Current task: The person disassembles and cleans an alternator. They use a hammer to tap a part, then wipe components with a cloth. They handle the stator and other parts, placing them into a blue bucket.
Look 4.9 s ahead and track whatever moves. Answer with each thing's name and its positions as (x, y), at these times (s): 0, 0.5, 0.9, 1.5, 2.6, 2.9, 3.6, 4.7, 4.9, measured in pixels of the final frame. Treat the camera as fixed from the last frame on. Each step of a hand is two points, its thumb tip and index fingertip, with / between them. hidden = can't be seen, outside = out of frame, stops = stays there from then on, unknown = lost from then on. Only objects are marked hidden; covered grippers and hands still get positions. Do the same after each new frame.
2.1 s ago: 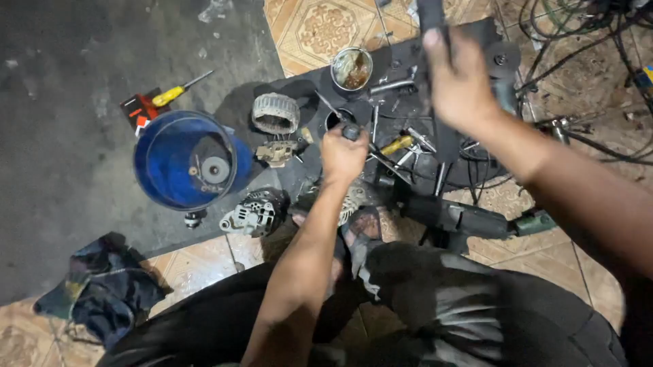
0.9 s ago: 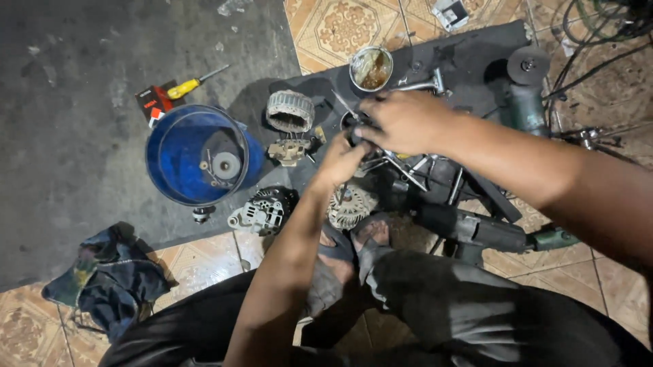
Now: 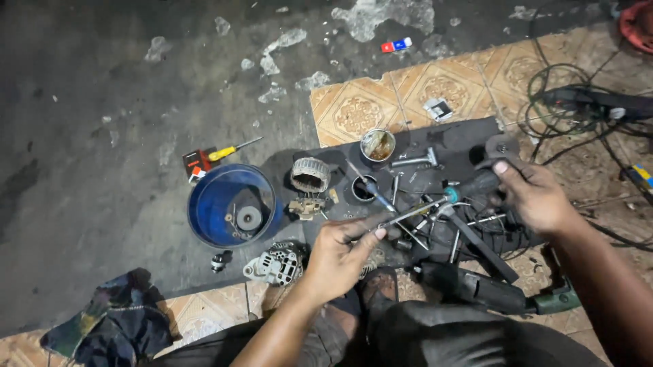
black screwdriver with teal collar: (445, 198) (469, 276) (489, 243) (543, 243) (631, 237) (644, 218) stops
vented alternator front housing with rotor shaft: (369, 260) (369, 260) (369, 260) (369, 260) (369, 260) (369, 260) (369, 260) (345, 249) (351, 249)
left hand: (382, 234)/(391, 217) (401, 278)/(405, 278) (389, 237)/(387, 241) (355, 263)/(353, 243) (360, 266)/(358, 246) (357, 268)/(355, 250) (342, 243)/(324, 235) (332, 239)/(332, 250) (338, 243)/(332, 254)
right hand: (501, 169)/(487, 171) (498, 264)/(487, 250) (540, 243)/(525, 233) (554, 246)/(537, 245) outside/(635, 246) (536, 265)/(525, 262) (430, 288)/(430, 284) (386, 234)/(394, 236) (399, 235)/(399, 234)

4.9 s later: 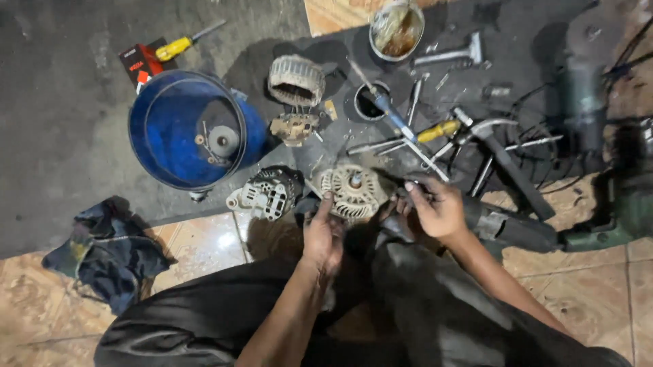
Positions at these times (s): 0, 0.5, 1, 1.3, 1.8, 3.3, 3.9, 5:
dark green-handled screwdriver with metal cap: hidden hidden hidden hidden hidden hidden outside (321, 138)
vented alternator front housing with rotor shaft: (351, 192) (372, 190) (379, 192) (377, 195) (357, 207) (359, 204) (358, 201) (359, 195)
left hand: (331, 196)/(324, 208) (341, 198)/(345, 190) (352, 203)/(354, 198) (356, 211)/(354, 213) (341, 207)/(330, 210) (355, 223)/(333, 189) (357, 226)/(345, 193) (338, 131)/(336, 137)
right hand: (412, 189)/(412, 186) (397, 209)/(395, 206) (395, 223)/(404, 225) (386, 217)/(401, 223) (415, 192)/(422, 192) outside outside (484, 171)/(508, 161)

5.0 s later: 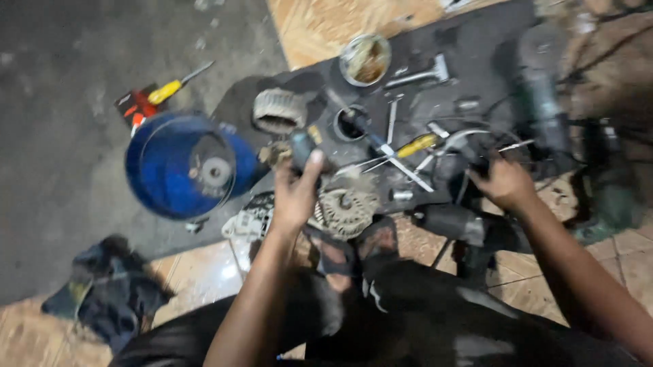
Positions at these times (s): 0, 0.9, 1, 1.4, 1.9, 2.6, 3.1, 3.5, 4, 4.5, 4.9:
claw hammer with black handle: (482, 161) (479, 164) (480, 165) (489, 162) (477, 93) (411, 121) (513, 93) (494, 80) (476, 67) (462, 58) (469, 93)
dark green-handled screwdriver with metal cap: (305, 161) (344, 168) (351, 169) (355, 165) (357, 159) (359, 162) (363, 164) (366, 159) (361, 162) (360, 156) (348, 151)
left hand: (320, 153)/(320, 158) (338, 145)/(352, 172) (341, 141)/(359, 171) (369, 145)/(374, 162) (384, 164)/(368, 172) (383, 170)/(367, 173) (389, 170)/(383, 172) (391, 163)/(387, 158) (376, 162)/(376, 164) (374, 155)/(375, 159) (365, 146)/(345, 141)
right hand: (468, 176)/(491, 164) (463, 173)/(483, 159) (466, 174)/(487, 157) (474, 171)/(492, 154) (453, 83)/(459, 67) (404, 135)/(412, 122) (498, 86)/(510, 100) (420, 155)/(433, 148) (426, 147)/(442, 136) (512, 75)/(505, 82) (451, 98)/(460, 93)

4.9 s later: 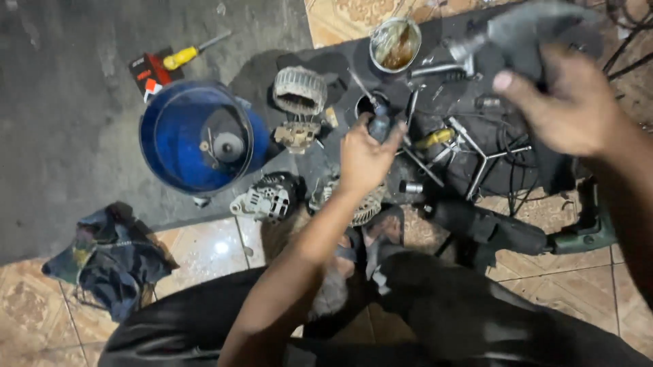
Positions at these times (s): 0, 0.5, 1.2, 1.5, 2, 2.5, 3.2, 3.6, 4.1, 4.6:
claw hammer with black handle: (533, 82) (458, 116) (437, 62) stops
dark green-handled screwdriver with metal cap: (379, 133) (387, 147) (379, 148) (377, 158) (373, 161) (378, 167) (410, 133) (378, 149) (375, 151) (358, 140)
left hand: (400, 130)/(376, 122) (397, 160)/(366, 128) (375, 179)/(356, 160) (351, 212)/(348, 200) (346, 215)/(344, 209) (344, 214)/(342, 203) (280, 190)/(274, 186) (293, 199)/(279, 185) (364, 219)/(343, 187) (352, 93)/(330, 96)
right hand: (504, 85)/(513, 81) (427, 128)/(466, 138) (387, 163)/(387, 143) (392, 171)/(382, 134) (385, 174)/(382, 151) (382, 155)/(383, 149) (432, 120)/(431, 117) (381, 142)/(380, 132) (379, 141)/(378, 129) (374, 151)/(367, 110)

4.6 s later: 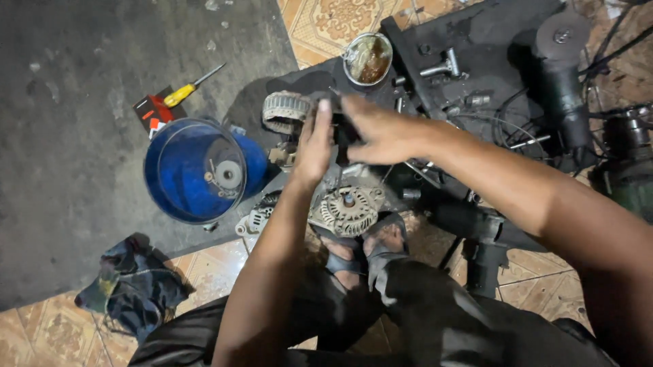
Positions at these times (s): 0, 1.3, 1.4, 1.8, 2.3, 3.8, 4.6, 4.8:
claw hammer with black handle: (412, 71) (369, 34) (370, 78) (391, 5) (389, 64) (476, 91) stops
dark green-handled screwdriver with metal cap: (342, 145) (328, 123) (329, 126) (320, 127) (319, 126) (327, 140) (331, 148) (337, 145)
left hand: (329, 101)/(315, 104) (353, 122)/(345, 131) (354, 119)/(345, 130) (339, 124)/(336, 124) (336, 122)/(335, 127) (340, 153)/(339, 144) (342, 168)/(339, 169) (341, 171)/(338, 172)
right hand: (356, 155)/(347, 115) (375, 44)/(371, 33) (370, 92)/(371, 79) (383, 4)/outside (376, 68)/(374, 54) (311, 130)/(332, 118) (324, 148)/(335, 125) (312, 118)/(346, 122)

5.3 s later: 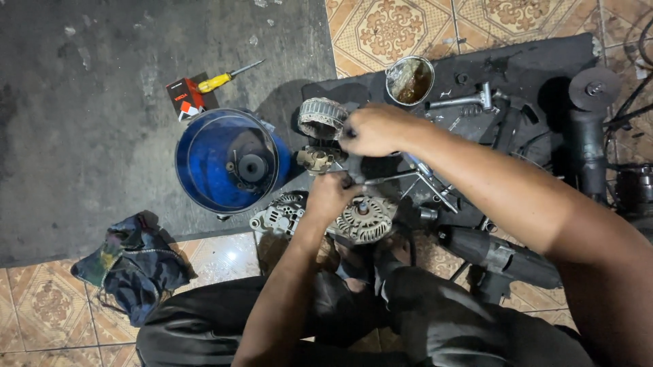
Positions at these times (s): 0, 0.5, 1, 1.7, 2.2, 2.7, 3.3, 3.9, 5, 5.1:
claw hammer with black handle: (507, 131) (507, 131) (507, 131) (507, 131) (507, 131) (509, 155) (516, 74) (475, 65) (504, 114) (504, 114)
dark green-handled screwdriver with metal cap: (354, 163) (357, 150) (389, 134) (377, 153) (362, 144) (370, 146) (377, 136) stops
left hand: (362, 186)/(350, 192) (351, 212)/(345, 205) (283, 192)/(281, 169) (356, 192)/(353, 190) (352, 130)/(370, 128) (372, 119)/(379, 137) (400, 135)/(397, 138) (394, 130)/(392, 135) (398, 140)/(369, 130) (393, 145)/(370, 140)
right hand: (344, 151)/(361, 148) (349, 143)/(350, 127) (394, 107)/(396, 79) (372, 143)/(373, 124) (361, 127)/(364, 107) (487, 145)/(534, 121) (508, 90)/(510, 76) (464, 65)/(509, 97) (421, 105)/(440, 88) (367, 122)/(387, 116)

